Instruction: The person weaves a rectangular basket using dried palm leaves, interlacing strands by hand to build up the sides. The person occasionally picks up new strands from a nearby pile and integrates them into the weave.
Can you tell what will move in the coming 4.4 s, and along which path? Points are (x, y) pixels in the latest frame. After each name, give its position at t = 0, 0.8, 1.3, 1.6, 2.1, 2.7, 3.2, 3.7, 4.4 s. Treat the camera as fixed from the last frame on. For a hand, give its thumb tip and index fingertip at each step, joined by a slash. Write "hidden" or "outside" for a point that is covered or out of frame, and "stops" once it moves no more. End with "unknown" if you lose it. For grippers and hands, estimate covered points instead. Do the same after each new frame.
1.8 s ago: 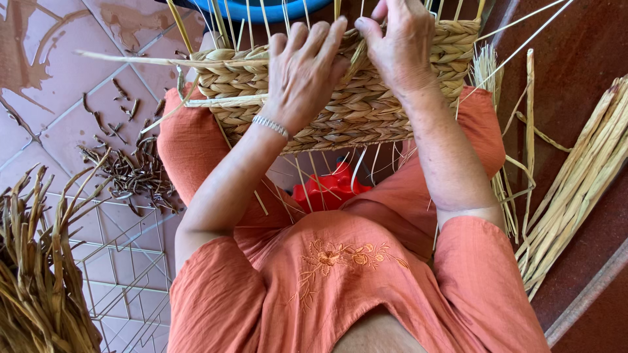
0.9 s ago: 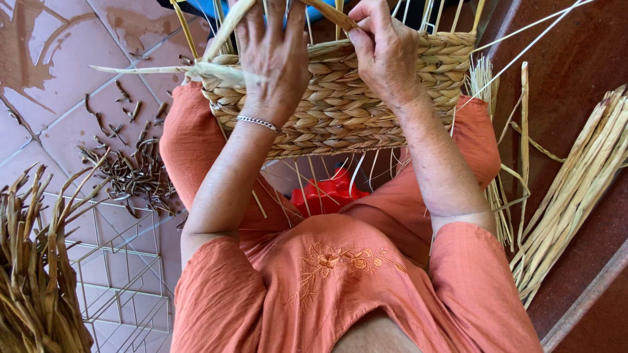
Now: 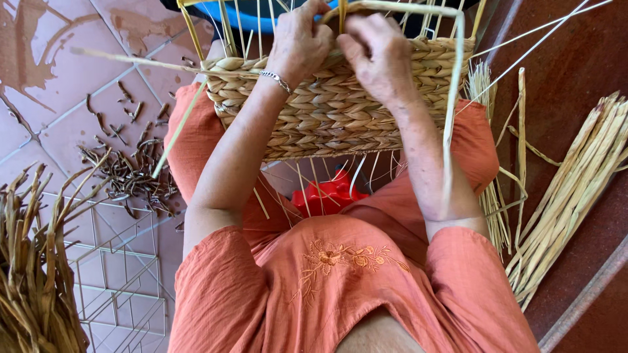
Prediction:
long dried palm strand: (456, 49) (283, 31) (250, 18) (260, 34) (250, 45) (259, 65) (166, 61) (159, 48) (182, 77)
tan dried palm strand: (342, 15) (304, 77) (291, 74) (292, 76) (285, 79) (290, 76) (247, 58) (268, 24) (310, 47)
left hand: (320, 12)/outside (260, 42)/(262, 47) (212, 46)/(219, 57) (229, 59)/(235, 70) (212, 58)/(231, 67) (230, 82)/(200, 64) (186, 74)/(202, 96) (247, 37)/(240, 16) (269, 33)/(285, 48)
right hand: (340, 36)/(346, 29) (456, 45)/(455, 41) (455, 35)/(450, 41) (462, 34)/(463, 41) (343, 41)/(338, 37) (334, 63)/(326, 39) (334, 37)/(336, 34) (328, 37)/(332, 30) (335, 32)/(330, 26)

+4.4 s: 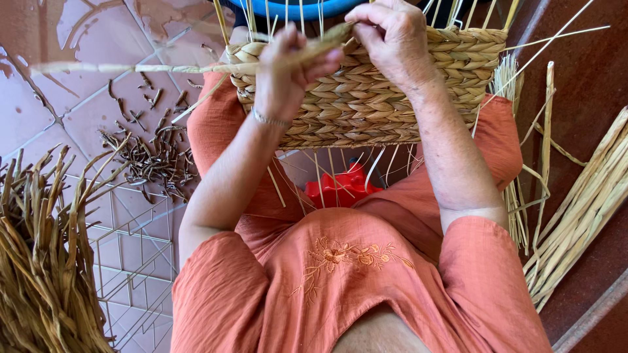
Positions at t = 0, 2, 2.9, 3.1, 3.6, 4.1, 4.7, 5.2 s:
woven rectangular basket: (363, 84) (371, 88) (380, 89) (379, 90) (371, 87) stops
long dried palm strand: (196, 68) (223, 69) (197, 80) (298, 50) (307, 17) (283, 19) (287, 66) (283, 74)
tan dried palm strand: (329, 39) (346, 15) (305, 76) (309, 68) (212, 71) (214, 92) (284, 45) (285, 28)
left hand: (287, 24)/(303, 39) outside/(325, 10) (259, 70)/(264, 66) (281, 77)/(275, 54) (286, 39)/(297, 24) (288, 46)/(297, 54) (261, 56)/(259, 52) (245, 38)/(257, 21)
right hand: (356, 24)/(352, 17) (352, 27)/(354, 24) (349, 20)/(349, 27) (344, 20)/(361, 1) (323, 36)/(322, 28) (323, 30)/(321, 24) (321, 28)/(330, 20) (307, 40)/(310, 36)

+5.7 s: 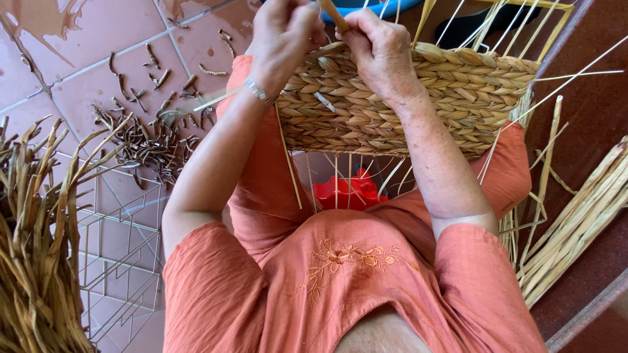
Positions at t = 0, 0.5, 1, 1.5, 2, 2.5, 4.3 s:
woven rectangular basket: (397, 96) (398, 96) (402, 93) (396, 98) (401, 99) (401, 93) (378, 79)
long dried palm strand: (303, 78) (299, 86) (307, 68) hidden hidden hidden (287, 55)
tan dried palm strand: (332, 14) (299, 45) (195, 76) (283, 23) (251, 41) (288, 55) hidden
left hand: (307, 10)/(312, 18) (283, 45)/(275, 29) (283, 96)/(273, 83) (321, 20)/(313, 11) (308, 73)/(305, 66) (267, 31)/(262, 43) unknown
right hand: (343, 29)/(342, 27) (332, 35)/(334, 43) (325, 19)/(320, 21) (332, 41)/(329, 36) (315, 37)/(315, 37) (464, 69)/(456, 64) (319, 24)/(320, 22)

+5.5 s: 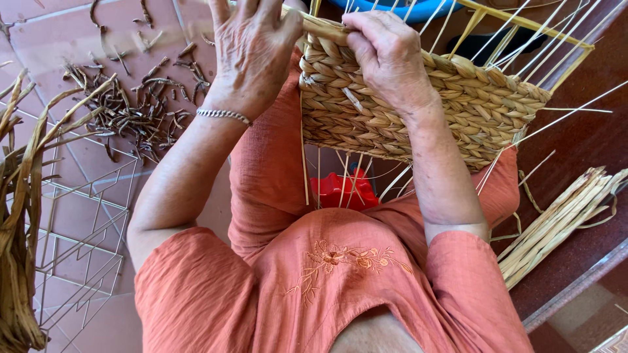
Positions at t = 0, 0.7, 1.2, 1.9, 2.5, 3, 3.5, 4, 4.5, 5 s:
woven rectangular basket: (412, 90) (415, 94) (414, 96) (413, 94) (408, 102) (411, 98) (401, 102) (372, 104) (401, 85) (401, 85)
long dried palm strand: hidden (184, 17) (189, 26) (195, 38) outside outside outside (209, 15) outside (286, 2)
tan dried palm strand: (314, 25) (362, 6) (315, 18) (286, 1) (310, 46) (287, 49) (282, 56) outside outside outside
tied bundle of thin sticks: (498, 249) (498, 249) (498, 249) (498, 249) (498, 249) (498, 249) (498, 249) (498, 249) (503, 229) (530, 231)
left hand: (282, 25)/(292, 15) outside/(330, 7) (299, 22)/(287, 6) (291, 51)/(286, 30) (316, 13)/outside outside unknown
right hand: (350, 33)/(346, 22) (362, 17)/(361, 13) (343, 22)/(345, 26) (333, 15)/(326, 2) (331, 10)/outside (299, 37)/(313, 22) (508, 126)/(506, 124) (498, 205)/(499, 203) (454, 208)/(471, 205) (484, 213)/(493, 217)

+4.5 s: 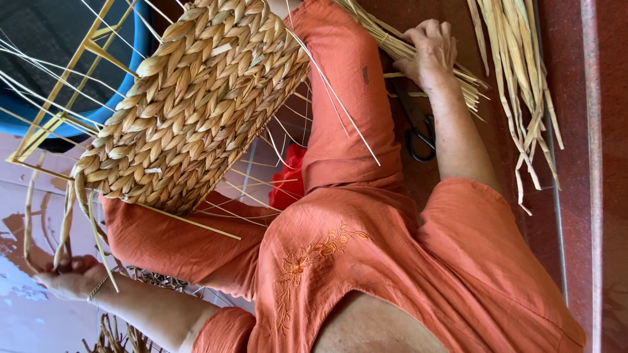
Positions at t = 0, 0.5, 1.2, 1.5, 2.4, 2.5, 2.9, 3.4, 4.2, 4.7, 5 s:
woven rectangular basket: (191, 106) (191, 106) (191, 106) (191, 106) (191, 106) (191, 106) (191, 106) (191, 106) (198, 104) (198, 105) (211, 87)
long dried palm strand: (67, 221) (70, 193) (70, 193) (70, 193) (70, 193) (70, 193) (70, 193) (70, 193) (74, 172) (76, 159) (93, 187)
tan dried palm strand: (29, 211) (49, 198) (49, 198) (49, 198) (49, 198) (49, 198) (49, 198) (49, 198) (138, 227) hidden hidden
tied bundle of thin sticks: (412, 54) (421, 30) outside outside (254, 83) stops
single thin stick: hidden hidden outside outside (237, 76) (256, 80) (307, 31) (174, 108) outside (86, 331) (135, 300)
left hand: (25, 276)/(39, 267) (32, 286)/outside outside outside (157, 109)/(159, 112) (181, 111)/(173, 110) (284, 100)/(280, 83) (226, 106)/(226, 103) (88, 329)/(85, 327) (89, 195)/(92, 190) (107, 155)/(108, 154)
right hand: (401, 61)/(408, 38) (417, 36)/(429, 27) (406, 41)/(418, 29) (408, 38)/(419, 28) (331, 10)/(319, 14) (331, 12)/(322, 21) (309, 41)/(302, 48) (270, 60)/(263, 61) (117, 212)/(106, 219) (35, 160)/(61, 173) unknown

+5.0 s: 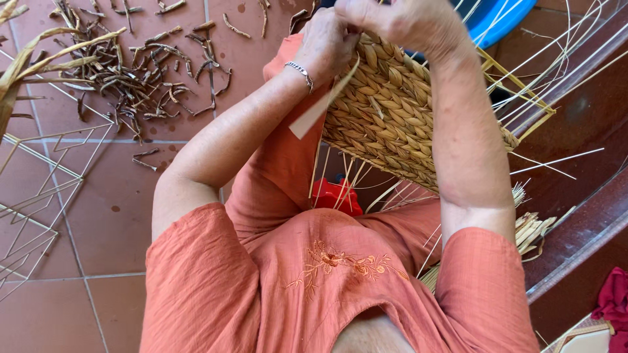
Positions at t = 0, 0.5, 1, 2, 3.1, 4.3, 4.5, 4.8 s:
woven rectangular basket: (407, 110) (413, 112) (417, 113) (405, 112) (353, 68) (402, 97) (408, 94) (403, 97)
long dried palm strand: (326, 13) (243, 8) (389, 9) (341, 1) outside outside stops
tan dried palm strand: hidden hidden (347, 6) hidden outside hidden hidden hidden
single thin stick: (327, 157) (329, 166) (322, 104) stops
pale thick dried palm strand: hidden hidden hidden hidden (463, 280) (505, 35) (497, 28) (463, 17)
left hand: (359, 27)/(360, 28) (357, 49)/(358, 40) (366, 14)/(366, 18) (364, 7)/(364, 13) outside outside outside outside

